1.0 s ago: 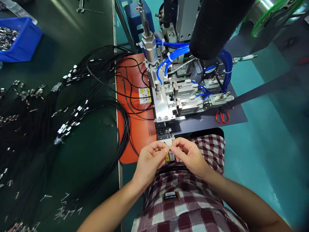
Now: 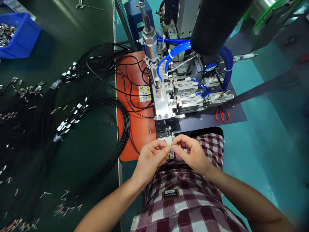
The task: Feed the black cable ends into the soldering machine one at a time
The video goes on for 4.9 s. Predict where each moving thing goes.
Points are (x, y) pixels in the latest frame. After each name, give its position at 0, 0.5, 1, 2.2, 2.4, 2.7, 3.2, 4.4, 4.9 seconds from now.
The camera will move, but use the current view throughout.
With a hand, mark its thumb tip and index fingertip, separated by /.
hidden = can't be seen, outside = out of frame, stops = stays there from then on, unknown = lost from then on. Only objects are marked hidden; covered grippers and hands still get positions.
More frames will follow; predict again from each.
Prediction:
left hand: (171, 146)/(168, 150) (173, 148)/(169, 150) (172, 147)/(169, 151) (161, 141)/(166, 137) (159, 137)/(166, 132) (160, 134)/(165, 129) stops
right hand: (172, 145)/(173, 147) (173, 146)/(175, 151) (172, 145)/(175, 149) (175, 132)/(178, 136) (173, 128)/(175, 132) (172, 125)/(174, 129) stops

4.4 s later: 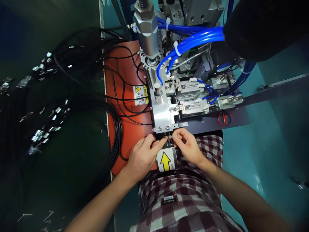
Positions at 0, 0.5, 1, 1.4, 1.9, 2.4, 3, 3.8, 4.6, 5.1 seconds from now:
left hand: (158, 144)/(166, 137) (158, 144)/(166, 137) (158, 144)/(166, 137) (158, 144)/(166, 138) (158, 145)/(165, 138) (158, 144)/(165, 139) (160, 144)/(166, 138) (155, 153)/(159, 139) stops

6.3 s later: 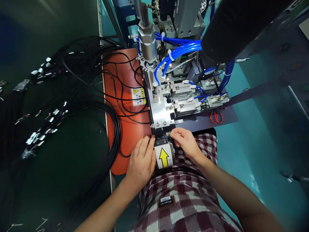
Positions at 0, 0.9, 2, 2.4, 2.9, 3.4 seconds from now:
black cable: (122, 155) (123, 155) (120, 149) (122, 147) (128, 127) (128, 131)
left hand: (153, 151)/(155, 137) (153, 153)/(150, 138) (148, 151)/(147, 137) (147, 147)/(145, 132) (119, 147)/(124, 142) (111, 164)/(111, 155)
right hand: (171, 134)/(172, 138) (170, 130)/(172, 136) (188, 134)/(185, 140) (186, 140)/(185, 145) (192, 145)/(192, 151) (188, 157)/(189, 164)

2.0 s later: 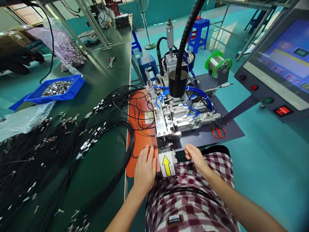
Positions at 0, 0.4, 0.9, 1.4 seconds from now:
black cable: (134, 157) (135, 155) (141, 138) (140, 142)
left hand: (154, 158)/(153, 146) (153, 154)/(152, 142) (133, 150)/(137, 147) (127, 166)/(127, 159)
right hand: (185, 144)/(186, 150) (187, 150)/(188, 157) (192, 154)/(193, 161) (182, 158)/(184, 167)

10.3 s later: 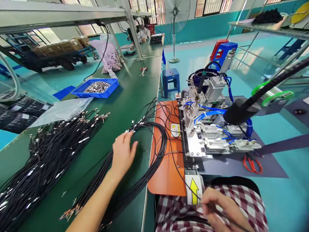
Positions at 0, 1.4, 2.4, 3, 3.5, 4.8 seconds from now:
black cable: (179, 173) (174, 171) (172, 173) (172, 173) (173, 174) (170, 174)
bundle of black cables with white labels: (127, 134) (137, 132) stops
left hand: (136, 142)/(134, 133) (213, 182)/(206, 187) (207, 179)/(204, 180) (207, 181)/(204, 181) (213, 188)/(208, 190) (209, 180)/(202, 184)
right hand: (206, 207)/(200, 205) (211, 181)/(210, 184) (209, 177)/(207, 181) (209, 183)/(208, 185) (210, 182)/(212, 187) (206, 179)/(208, 184)

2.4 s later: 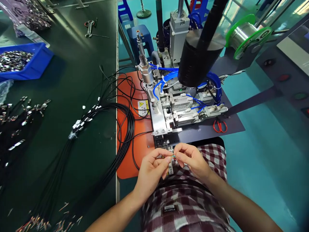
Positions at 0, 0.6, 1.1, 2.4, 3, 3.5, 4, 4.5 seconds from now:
black cable: (134, 159) (134, 159) (134, 161) (132, 161) (131, 162) (126, 159) stops
left hand: (172, 157)/(172, 156) (172, 158)/(171, 157) (178, 164)/(174, 165) (174, 157)/(169, 161) (173, 156)/(170, 162) (159, 149)/(166, 143) stops
right hand: (175, 153)/(175, 156) (174, 159)/(175, 160) (176, 157)/(178, 161) (173, 155)/(176, 159) (172, 155)/(173, 160) (170, 139)/(171, 143) stops

